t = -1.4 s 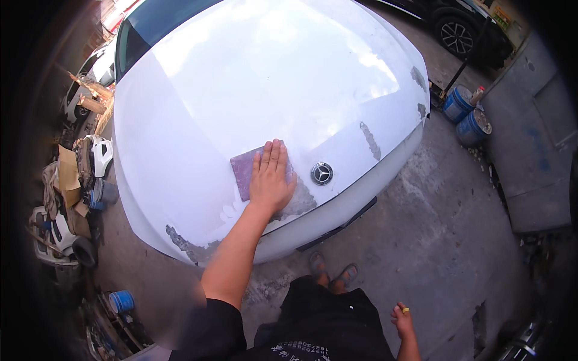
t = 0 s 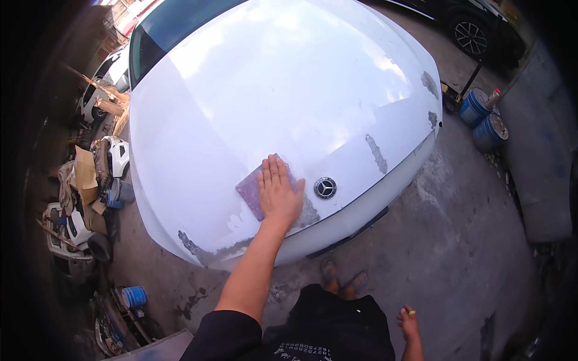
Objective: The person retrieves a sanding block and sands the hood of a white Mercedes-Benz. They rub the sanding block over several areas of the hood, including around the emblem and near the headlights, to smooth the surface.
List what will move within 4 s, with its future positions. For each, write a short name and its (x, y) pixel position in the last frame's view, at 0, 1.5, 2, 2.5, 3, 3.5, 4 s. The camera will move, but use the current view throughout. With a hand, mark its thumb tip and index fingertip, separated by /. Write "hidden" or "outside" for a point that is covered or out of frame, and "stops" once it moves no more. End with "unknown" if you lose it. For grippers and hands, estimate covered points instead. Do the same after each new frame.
purple sandpaper sheet: (266, 188) (258, 171) (265, 197) (273, 224) (280, 204) (279, 204) hidden
left hand: (301, 181)/(275, 159) (290, 154)/(266, 136) (294, 180)/(269, 163) (297, 239)/(283, 203) (306, 210)/(281, 187) (305, 201)/(273, 186) unknown
right hand: (402, 310)/(405, 306) (414, 304)/(416, 300) (419, 301)/(420, 297) (422, 291)/(423, 287) (427, 270)/(428, 266) (443, 250)/(443, 247) (442, 241)/(442, 237)

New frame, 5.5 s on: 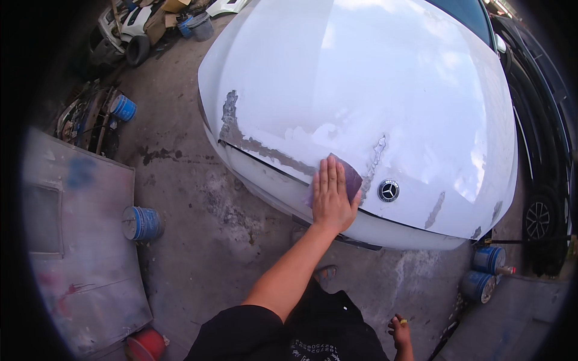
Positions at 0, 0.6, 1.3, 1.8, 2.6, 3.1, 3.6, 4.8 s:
purple sandpaper sheet: (335, 181) (325, 169) (313, 155) (289, 145) (323, 165) (289, 150) (251, 127) (256, 128)
right hand: (394, 317)/(396, 314) (396, 309)/(399, 305) (400, 308)/(402, 304) (405, 304)/(406, 299) (403, 310)/(404, 306) (399, 312)/(401, 308) (393, 300)/(395, 296) (356, 310)/(360, 308)

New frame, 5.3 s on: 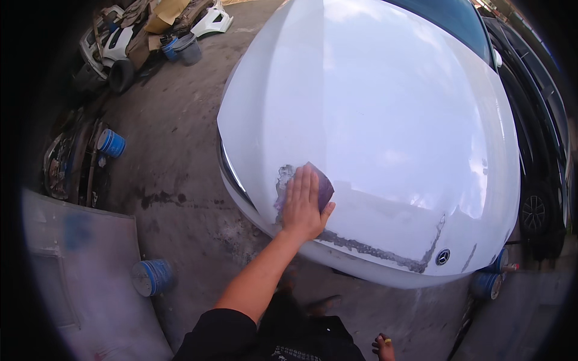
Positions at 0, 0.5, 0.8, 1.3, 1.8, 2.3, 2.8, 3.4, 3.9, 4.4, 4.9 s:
purple sandpaper sheet: (304, 190) (294, 188) (284, 166) (287, 197) (290, 194) (296, 162) (295, 130) (295, 125) (294, 134) (297, 158) (302, 169)
left hand: (330, 204)/(312, 171) (319, 197)/(297, 167) (311, 167)/(285, 143) (311, 197)/(284, 173) (315, 190)/(286, 167) (323, 168)/(299, 138) (321, 133)/(300, 107) (322, 126)/(299, 104) (321, 136)/(298, 113) (323, 166)/(300, 137) (326, 171)/(302, 139)
right hand: (377, 340)/(379, 336) (366, 345)/(368, 343) (368, 346)/(370, 342) (368, 347)/(371, 344) (371, 344)/(374, 341) (367, 344)/(369, 341) (363, 342)/(365, 339) (366, 342)/(369, 339) (366, 345)/(369, 342) (359, 345)/(362, 342) (359, 346)/(360, 344)

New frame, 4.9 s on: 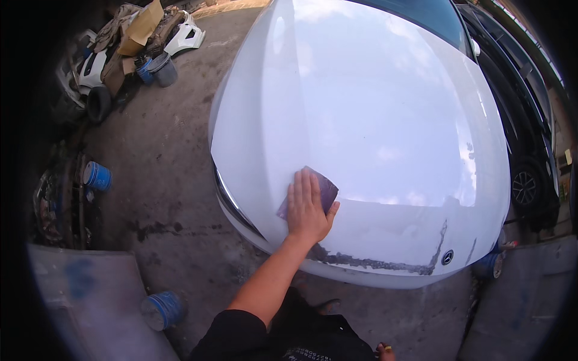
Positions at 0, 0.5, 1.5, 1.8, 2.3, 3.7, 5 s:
purple sandpaper sheet: (308, 196) (335, 216) (348, 214) (353, 246) (334, 243) (283, 235) (301, 249)
left hand: (331, 194)/(305, 166) (356, 222)/(335, 190) (375, 231)/(356, 203) (374, 244)/(352, 219) (353, 241)/(324, 221) (311, 237)/(278, 222) (324, 246)/(291, 231)
right hand: (379, 345)/(380, 343) (385, 345)/(385, 343) (396, 344)/(397, 341) (400, 344)/(401, 341) (408, 343)/(408, 340) (410, 332)/(412, 327) (406, 336)/(408, 331)

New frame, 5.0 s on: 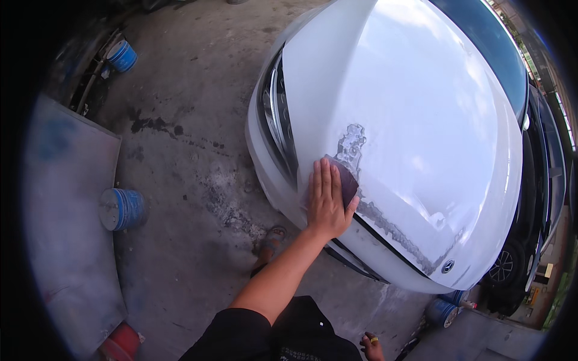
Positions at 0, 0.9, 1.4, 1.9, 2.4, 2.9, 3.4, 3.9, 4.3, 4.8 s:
purple sandpaper sheet: (331, 185) (322, 143) (296, 251) (327, 232) (334, 248) (350, 189) (363, 185) (364, 163) (347, 108) (346, 125)
left hand: (357, 193)/(332, 161) (353, 154)/(325, 125) (304, 266)/(294, 235) (320, 243)/(326, 209) (324, 250)/(339, 222) (367, 212)/(368, 170) (379, 202)/(380, 160) (384, 174)/(381, 135) (374, 128)/(362, 91) (370, 138)/(356, 102)
right hand: (364, 337)/(365, 334) (366, 332)/(368, 329) (359, 337)/(361, 333) (350, 345)/(352, 343) (347, 340)/(348, 336) (336, 339)/(336, 336) (330, 338)/(329, 336) (337, 333)/(337, 330) (333, 335)/(333, 333) (333, 331)/(333, 327)

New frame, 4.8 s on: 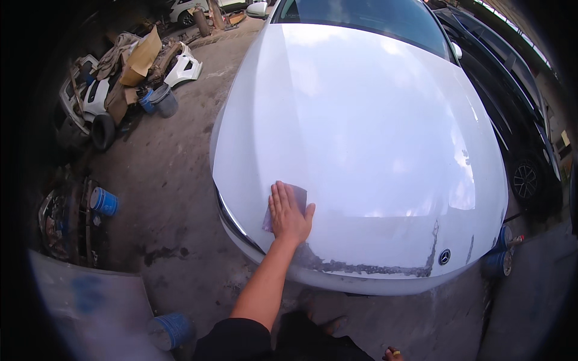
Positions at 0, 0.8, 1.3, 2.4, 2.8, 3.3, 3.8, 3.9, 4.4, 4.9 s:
purple sandpaper sheet: (285, 208) (289, 184) (291, 185) (336, 227) (321, 219) (313, 218) (315, 228) (343, 254) (356, 260) (338, 250)
left hand: (309, 206)/(283, 185) (315, 186)/(289, 165) (320, 186)/(299, 164) (362, 231)/(342, 205) (354, 220)/(333, 195) (342, 220)/(320, 196) (342, 229)/(319, 206) (360, 254)/(343, 228) (373, 261)/(360, 234) (359, 254)/(343, 226)
right hand: (386, 351)/(387, 348) (384, 352)/(386, 347) (379, 357)/(382, 354) (394, 357)/(397, 353) (399, 355)/(401, 351) (398, 358)/(400, 354) (398, 352)/(399, 347) stops

